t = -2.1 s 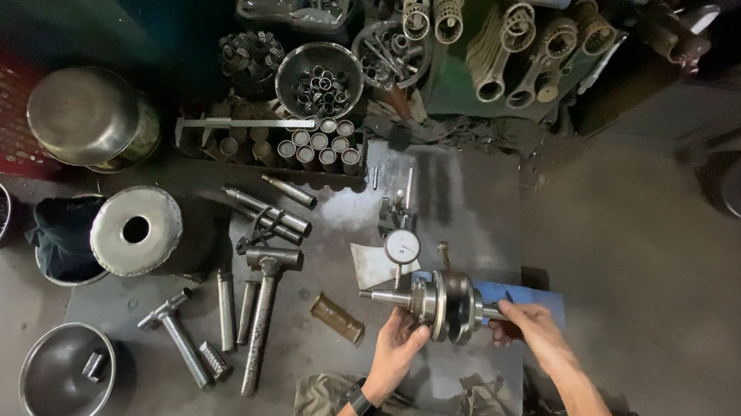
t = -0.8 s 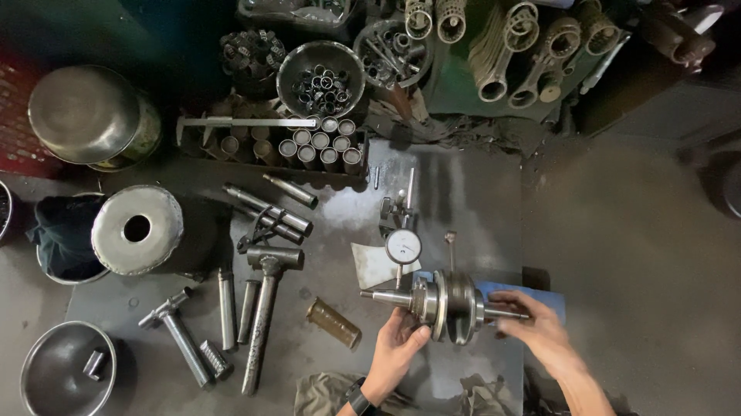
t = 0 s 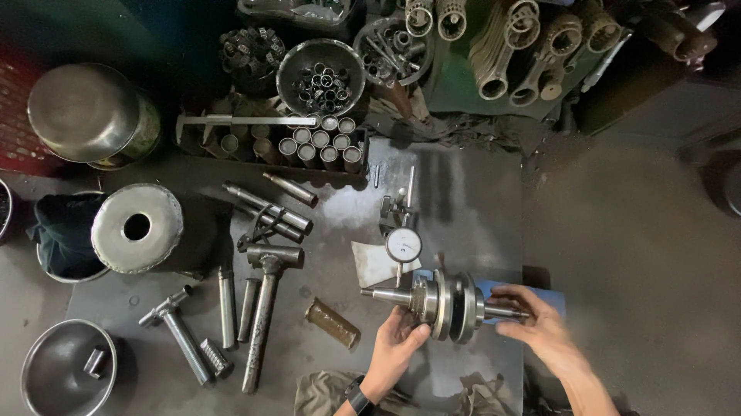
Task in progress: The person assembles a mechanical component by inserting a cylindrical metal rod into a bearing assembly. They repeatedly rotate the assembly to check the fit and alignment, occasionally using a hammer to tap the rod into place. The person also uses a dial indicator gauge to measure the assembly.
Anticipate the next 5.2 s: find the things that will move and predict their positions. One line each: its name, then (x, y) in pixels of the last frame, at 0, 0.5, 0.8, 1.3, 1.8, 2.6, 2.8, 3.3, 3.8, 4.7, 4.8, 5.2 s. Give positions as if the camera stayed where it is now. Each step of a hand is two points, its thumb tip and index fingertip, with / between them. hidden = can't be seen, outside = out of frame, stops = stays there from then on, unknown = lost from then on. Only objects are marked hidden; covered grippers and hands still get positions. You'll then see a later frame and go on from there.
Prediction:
steel crankshaft assembly with connecting rod: (455, 306) (455, 306) (454, 307) (456, 309) (454, 306) (475, 323) outside (275, 368) (81, 259) (95, 241) (97, 240) (92, 244)
left hand: (425, 326)/(420, 301) (425, 328)/(421, 303) (424, 327)/(420, 301) (425, 329)/(420, 303) (424, 330)/(419, 301) (418, 324)/(421, 316) (411, 386)/(416, 349) (236, 367)/(244, 350) (75, 278)/(85, 263) (95, 267)/(101, 257) (96, 268)/(102, 256) (209, 357)/(197, 361)
right hand: (498, 323)/(494, 299) (503, 310)/(496, 320) (501, 322)/(499, 315) (497, 324)/(495, 302) (498, 321)/(496, 315) (526, 348)/(526, 294) unknown

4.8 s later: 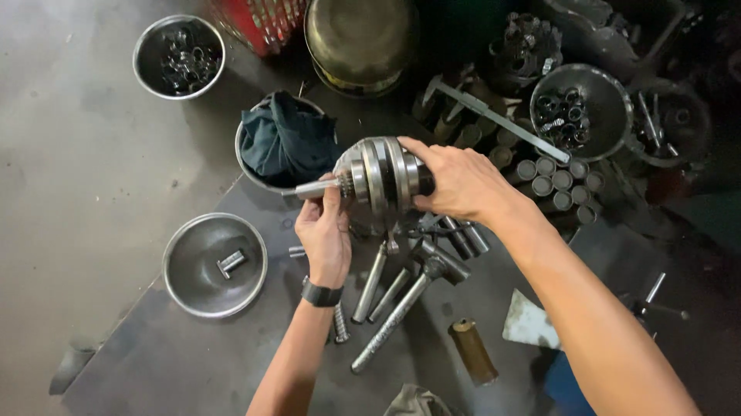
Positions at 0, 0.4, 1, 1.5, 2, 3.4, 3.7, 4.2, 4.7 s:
steel crankshaft assembly with connecting rod: (382, 176) (394, 184) (394, 184) (394, 184) (394, 184) (394, 184) (394, 184) (412, 209) outside
short ribbed metal cylinder: (339, 324) (343, 315) (332, 352) (354, 353) (357, 166) hidden (381, 316) stops
short plain steel rod: (389, 295) (389, 295) (405, 288) (444, 307) (446, 297) (431, 288) (407, 291) stops
left hand: (328, 187)/(332, 176) (354, 320)/(339, 316) (327, 359)/(322, 342) (362, 350)/(357, 359) (377, 195)/(382, 167) (400, 322)/(389, 311) (351, 275)/(356, 261) (334, 202)/(351, 190) outside
right hand: (412, 207)/(402, 140) (466, 286)/(474, 275) (386, 325)/(382, 321) (465, 313)/(466, 298) (450, 323)/(442, 329) (425, 303)/(437, 311) (429, 274)/(440, 279) (435, 242)/(446, 175) outside

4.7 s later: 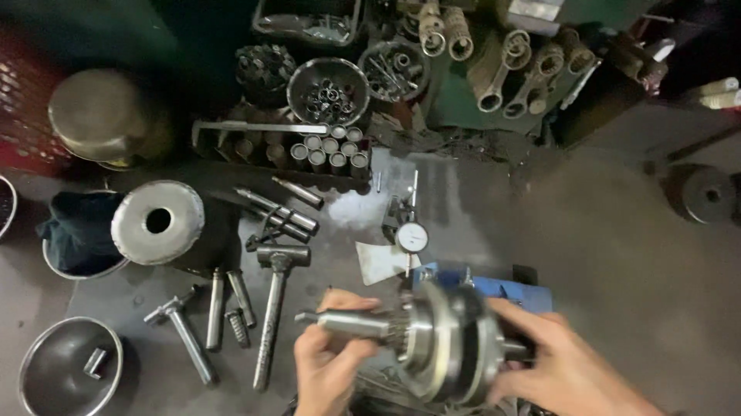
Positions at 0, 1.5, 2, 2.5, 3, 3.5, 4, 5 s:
steel crankshaft assembly with connecting rod: (454, 343) (465, 309) (465, 304) (464, 308) (465, 307) (463, 307) (463, 307) (456, 315)
left hand: (373, 338)/(368, 311) (414, 319)/(413, 304) (444, 324)/(428, 288) (443, 327)/(429, 293) (442, 327)/(429, 293) (440, 326)/(428, 295) (440, 327)/(431, 300) (387, 249)/(380, 208)
right hand: (485, 396)/(462, 307) (500, 297)/(492, 280) (512, 311)/(505, 322) (512, 312)/(503, 321) (510, 321)/(504, 311) (512, 315)/(504, 317) (511, 320)/(504, 317) (509, 316)/(498, 326)

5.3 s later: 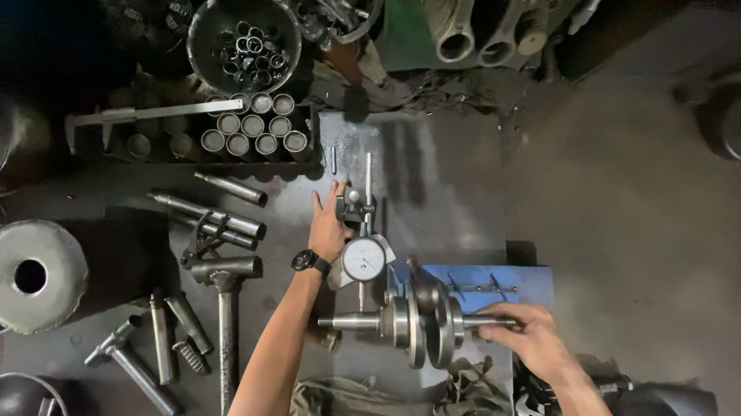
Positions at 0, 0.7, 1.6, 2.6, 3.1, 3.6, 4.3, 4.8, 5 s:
steel crankshaft assembly with connecting rod: (426, 324) (452, 325) (458, 330) (455, 332) stops
left hand: (353, 229)/(347, 183) (366, 226)/(354, 184) (374, 227)/(356, 183) (365, 228)/(356, 184) (365, 230)/(356, 186) stops
right hand: (483, 330)/(480, 326) (502, 332)/(500, 320) (521, 320)/(517, 323) (507, 331)/(506, 327) (517, 327)/(510, 332) (515, 335)/(505, 326) (505, 339)/(502, 327) (509, 331)/(497, 309) (517, 323)/(501, 323)

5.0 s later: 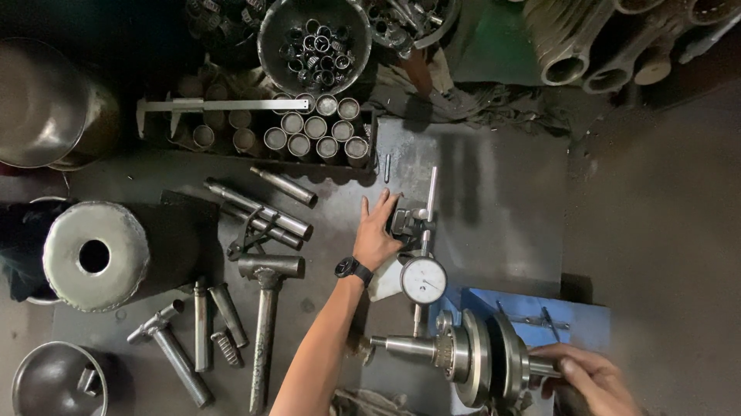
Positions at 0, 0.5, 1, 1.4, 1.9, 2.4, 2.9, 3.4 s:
right hand: (563, 360)/(541, 355) (552, 371)/(546, 357) (550, 363)/(545, 364) (560, 365)/(545, 356) (549, 370)/(545, 352) (550, 363)/(544, 357) (559, 360)/(548, 355) (551, 370)/(541, 349)

